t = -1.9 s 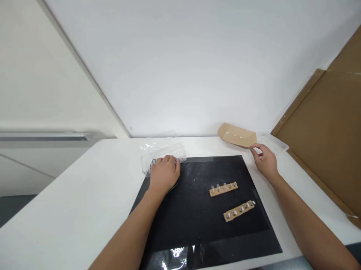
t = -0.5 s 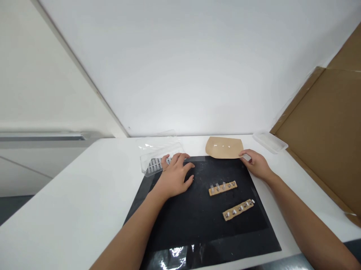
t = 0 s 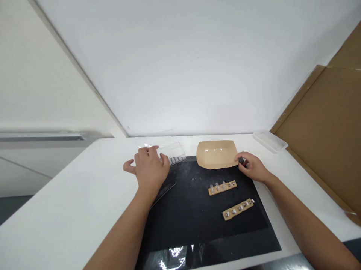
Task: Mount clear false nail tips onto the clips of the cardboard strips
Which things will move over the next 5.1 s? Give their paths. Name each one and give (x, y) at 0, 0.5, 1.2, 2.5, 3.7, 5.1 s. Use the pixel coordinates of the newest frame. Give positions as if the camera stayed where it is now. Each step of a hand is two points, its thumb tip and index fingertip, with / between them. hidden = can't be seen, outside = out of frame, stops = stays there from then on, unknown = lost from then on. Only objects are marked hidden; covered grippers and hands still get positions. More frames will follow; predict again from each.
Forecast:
brown paper tray: (217, 154) (214, 161) (214, 160) (214, 160) (248, 125) (216, 155)
left hand: (160, 153)/(158, 147) (156, 156)/(146, 147) (159, 157)/(156, 157) (161, 156)/(157, 153) (164, 156)/(161, 155) (166, 150)/(163, 148)
right hand: (240, 164)/(235, 161) (241, 168)/(235, 165) (242, 162)/(237, 155) (239, 163)/(232, 158) (260, 143)/(260, 141) (238, 161)/(236, 152)

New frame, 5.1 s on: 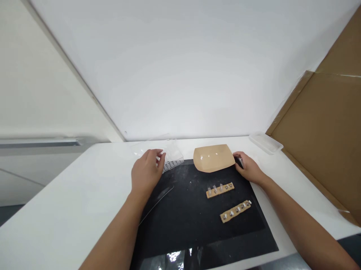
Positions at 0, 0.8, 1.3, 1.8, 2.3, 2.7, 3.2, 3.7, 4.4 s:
strip of clear false nail tips: (170, 153) (208, 172) (209, 177) (209, 168) (211, 167) (211, 167) (213, 167) stops
left hand: (164, 154)/(161, 152) (202, 177)/(206, 176) (204, 178)/(201, 169) (202, 171)/(201, 171) (200, 169)/(200, 167) (200, 169)/(199, 166) (200, 172)/(202, 170) (200, 170)/(200, 168) (196, 171)/(199, 167)
right hand: (235, 164)/(233, 155) (226, 172)/(224, 158) (225, 172)/(225, 172) (228, 167)/(227, 166) (229, 165)/(227, 164) (229, 165)/(228, 164) (231, 163)/(229, 163) (231, 165)/(228, 165) (232, 166)/(228, 165)

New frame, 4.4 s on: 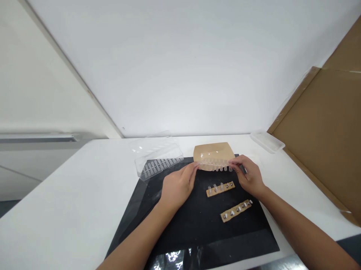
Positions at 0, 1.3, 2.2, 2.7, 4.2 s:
left hand: (196, 169)/(199, 165) (199, 166)/(198, 165) (201, 174)/(206, 168) stops
right hand: (233, 164)/(229, 164) (236, 161)/(233, 159) (240, 159)/(240, 153) (238, 160)/(238, 155) (238, 162)/(237, 158)

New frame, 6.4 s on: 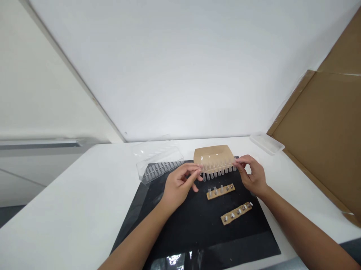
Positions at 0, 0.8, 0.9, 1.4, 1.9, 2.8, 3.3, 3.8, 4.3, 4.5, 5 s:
single clear false nail tip: hidden hidden hidden hidden (195, 174) (190, 197) stops
left hand: (199, 171)/(201, 172) (196, 170)/(195, 171) (197, 172)/(196, 173) (192, 165)/(190, 170) (196, 176)/(193, 178) (196, 172)/(196, 160) (199, 172)/(199, 168) (200, 174)/(200, 170) (202, 177)/(203, 171) stops
right hand: (237, 164)/(236, 162) (237, 164)/(236, 162) (236, 164)/(236, 162) (236, 164)/(236, 161) (240, 160)/(241, 157) (237, 162)/(238, 159) stops

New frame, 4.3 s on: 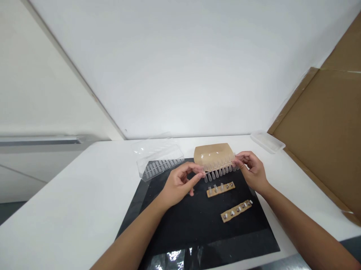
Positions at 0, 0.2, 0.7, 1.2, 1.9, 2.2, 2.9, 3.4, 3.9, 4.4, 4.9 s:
brown paper tray: (214, 157) (214, 157) (214, 157) (214, 157) (214, 157) (214, 157) (214, 157) (214, 157) (215, 158) (209, 167) (207, 164)
strip of clear false nail tips: (219, 170) (219, 169) (218, 166) (218, 168) (256, 152) (255, 159) (256, 162) stops
single clear false nail tip: (191, 194) (191, 194) (191, 194) (191, 194) (191, 194) (191, 194) (191, 194) (193, 191) (198, 183) (201, 174) (213, 175)
left hand: (202, 175)/(203, 169) (203, 178)/(204, 172) (203, 176)/(202, 171) (202, 175)/(202, 170) (185, 165)/(186, 162) (185, 171)/(186, 172) (192, 195)/(193, 190) (190, 191)/(192, 195) (193, 185)/(196, 186) (201, 177)/(203, 176) (208, 175)/(210, 176)
right hand: (236, 161)/(237, 158) (236, 160)/(237, 157) (236, 159)/(238, 156) (235, 161)/(235, 157) (258, 145)/(263, 142) (259, 153)/(262, 151) (260, 150)/(262, 146) (258, 151)/(258, 147) (234, 160)/(234, 157) (230, 167)/(227, 164) (217, 184)/(216, 178)

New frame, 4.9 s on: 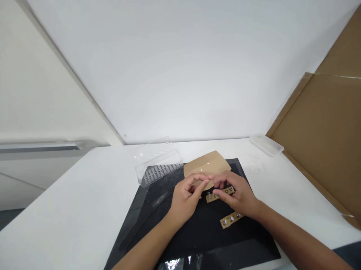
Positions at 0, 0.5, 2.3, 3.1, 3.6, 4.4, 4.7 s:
single clear false nail tip: (211, 181) (216, 186) (233, 162) (219, 172) (200, 168) stops
slim metal nail file: (153, 210) (153, 210) hidden (207, 171) (197, 169) stops
left hand: (207, 180)/(208, 182) (214, 186)/(216, 189) unknown
right hand: (216, 190)/(214, 184) (215, 190)/(216, 189) (235, 164)/(235, 166) (220, 173)/(221, 176) (203, 168)/(206, 175) (204, 163)/(207, 169) (203, 162)/(206, 169)

